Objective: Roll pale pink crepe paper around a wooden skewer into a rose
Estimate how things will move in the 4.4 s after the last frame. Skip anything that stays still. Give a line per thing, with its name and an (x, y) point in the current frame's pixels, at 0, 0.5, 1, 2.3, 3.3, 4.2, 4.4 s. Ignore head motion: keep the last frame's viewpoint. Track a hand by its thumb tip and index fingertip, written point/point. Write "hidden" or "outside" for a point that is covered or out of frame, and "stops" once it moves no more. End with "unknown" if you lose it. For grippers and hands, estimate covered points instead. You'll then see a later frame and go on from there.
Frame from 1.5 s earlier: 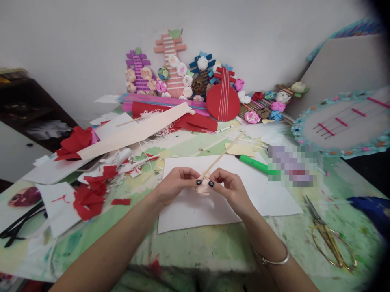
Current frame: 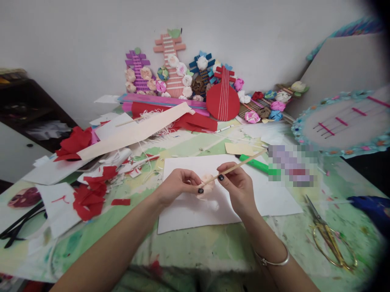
pale pink crepe paper rose: (207, 186) (206, 187) (206, 186) (206, 186) (199, 173) (202, 168) (202, 168)
left hand: (204, 192)/(201, 187) (205, 193)/(202, 188) (204, 193)/(201, 187) (203, 192)/(201, 186) (193, 172)/(196, 166) (197, 171)/(195, 164) (197, 168)/(194, 164)
right hand: (219, 174)/(220, 171) (220, 173)/(221, 175) (220, 173)/(220, 175) (228, 169)/(225, 168) (234, 171)/(234, 171) (201, 174)/(205, 159) (203, 175)/(205, 160)

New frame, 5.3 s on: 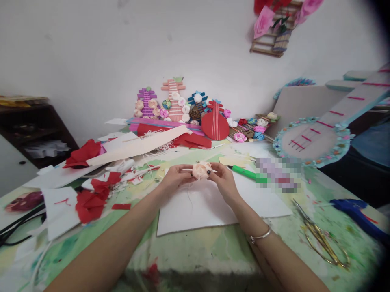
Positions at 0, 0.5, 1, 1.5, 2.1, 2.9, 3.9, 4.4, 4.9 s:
pale pink crepe paper rose: (201, 170) (203, 176) (202, 175) (207, 174) (203, 175) (201, 172) (201, 175) (204, 180) (203, 180)
left hand: (196, 176)/(197, 169) (200, 175)/(198, 170) (199, 175)/(199, 171) (202, 180)/(206, 175) (199, 174)/(202, 170) (200, 177)/(199, 164) (203, 180)/(198, 162) (202, 168)/(204, 164) (211, 179)/(219, 171)
right hand: (209, 170)/(208, 166) (207, 171)/(208, 163) (209, 176)/(205, 169) (210, 176)/(207, 166) (203, 179)/(202, 161) (208, 185)/(204, 161) (212, 168)/(206, 166) (210, 168)/(206, 166) (211, 171)/(207, 175)

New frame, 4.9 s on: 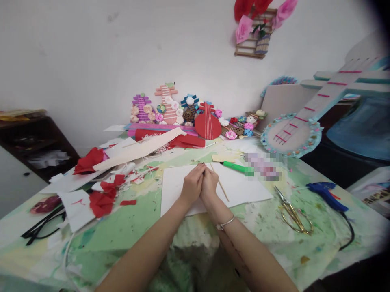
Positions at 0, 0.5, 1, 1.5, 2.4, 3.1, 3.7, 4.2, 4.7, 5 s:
pale pink crepe paper rose: (195, 176) (193, 176) (201, 177) (201, 176) (186, 165) (188, 166) (202, 166) (207, 168) (194, 171) (187, 171)
left hand: (202, 174)/(209, 167) (184, 162)/(192, 159) (200, 168)/(204, 164) (200, 175)/(204, 167) (189, 171)/(186, 157) (194, 173)/(189, 158) (203, 178)/(197, 158) (194, 171)/(196, 165) (187, 163)/(196, 164) (180, 162)/(188, 160)
right hand: (203, 168)/(200, 171) (208, 166)/(199, 161) (214, 164)/(204, 157) (221, 160)/(212, 157) (196, 173)/(189, 171) (196, 168)/(193, 166) (204, 165)/(205, 165) (209, 168)/(207, 161) (197, 169)/(197, 170) (202, 168)/(199, 165)

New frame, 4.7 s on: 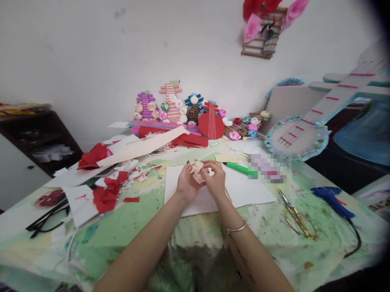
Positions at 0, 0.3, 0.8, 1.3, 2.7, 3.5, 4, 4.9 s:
pale pink crepe paper rose: (199, 171) (191, 170) (186, 171) (190, 167) (194, 164) (195, 165) (200, 164) (204, 166)
left hand: (192, 163)/(200, 163) (185, 161)/(192, 159) (182, 159)/(185, 155) (188, 160)/(189, 157) (201, 171)/(197, 154) (202, 173)/(194, 149) (202, 170)/(200, 153) (201, 172)/(197, 167)
right hand: (202, 169)/(202, 170) (206, 168)/(204, 164) (186, 185)/(191, 162) (192, 175)/(195, 160) (207, 165)/(206, 161) (205, 165)/(206, 159) (205, 166)/(206, 158) (210, 165)/(212, 161)

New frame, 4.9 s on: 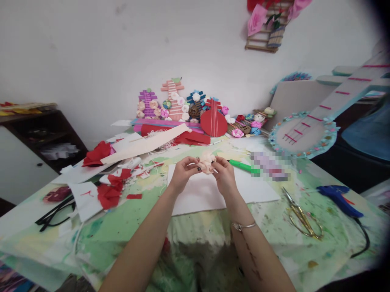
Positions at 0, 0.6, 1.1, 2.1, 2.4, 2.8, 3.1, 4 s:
pale pink crepe paper rose: (206, 163) (208, 162) (208, 161) (201, 164) (200, 164) (201, 165) (202, 165) (202, 170)
left hand: (203, 169)/(199, 165) (203, 171)/(205, 158) (205, 167)/(203, 156) (202, 167)/(197, 154) (200, 166)/(198, 156) (201, 167)/(199, 158) (200, 163)/(200, 159) (201, 166)/(202, 164)
right hand: (212, 162)/(214, 158) (213, 161)/(215, 158) (211, 162)/(214, 157) (212, 160)/(210, 158) (210, 163)/(208, 158) (208, 163)/(206, 159) (210, 163)/(208, 158) (203, 167)/(203, 161)

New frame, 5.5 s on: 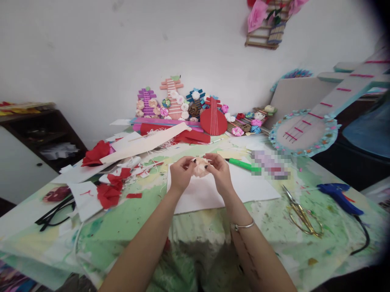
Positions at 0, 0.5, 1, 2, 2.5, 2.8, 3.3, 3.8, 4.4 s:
left hand: (195, 161)/(196, 160) (202, 170)/(199, 157) (201, 167)/(202, 159) (203, 167)/(205, 159) (201, 164)/(202, 161) (200, 163)/(201, 162) (200, 163)/(199, 165) (202, 165)/(201, 163) (198, 167)/(199, 169)
right hand: (207, 167)/(207, 156) (208, 163)/(207, 160) (211, 164)/(210, 159) (212, 165)/(211, 159) (209, 165)/(208, 160) (208, 168)/(205, 161) (202, 165)/(203, 163) (204, 165)/(204, 165) (207, 167)/(205, 167)

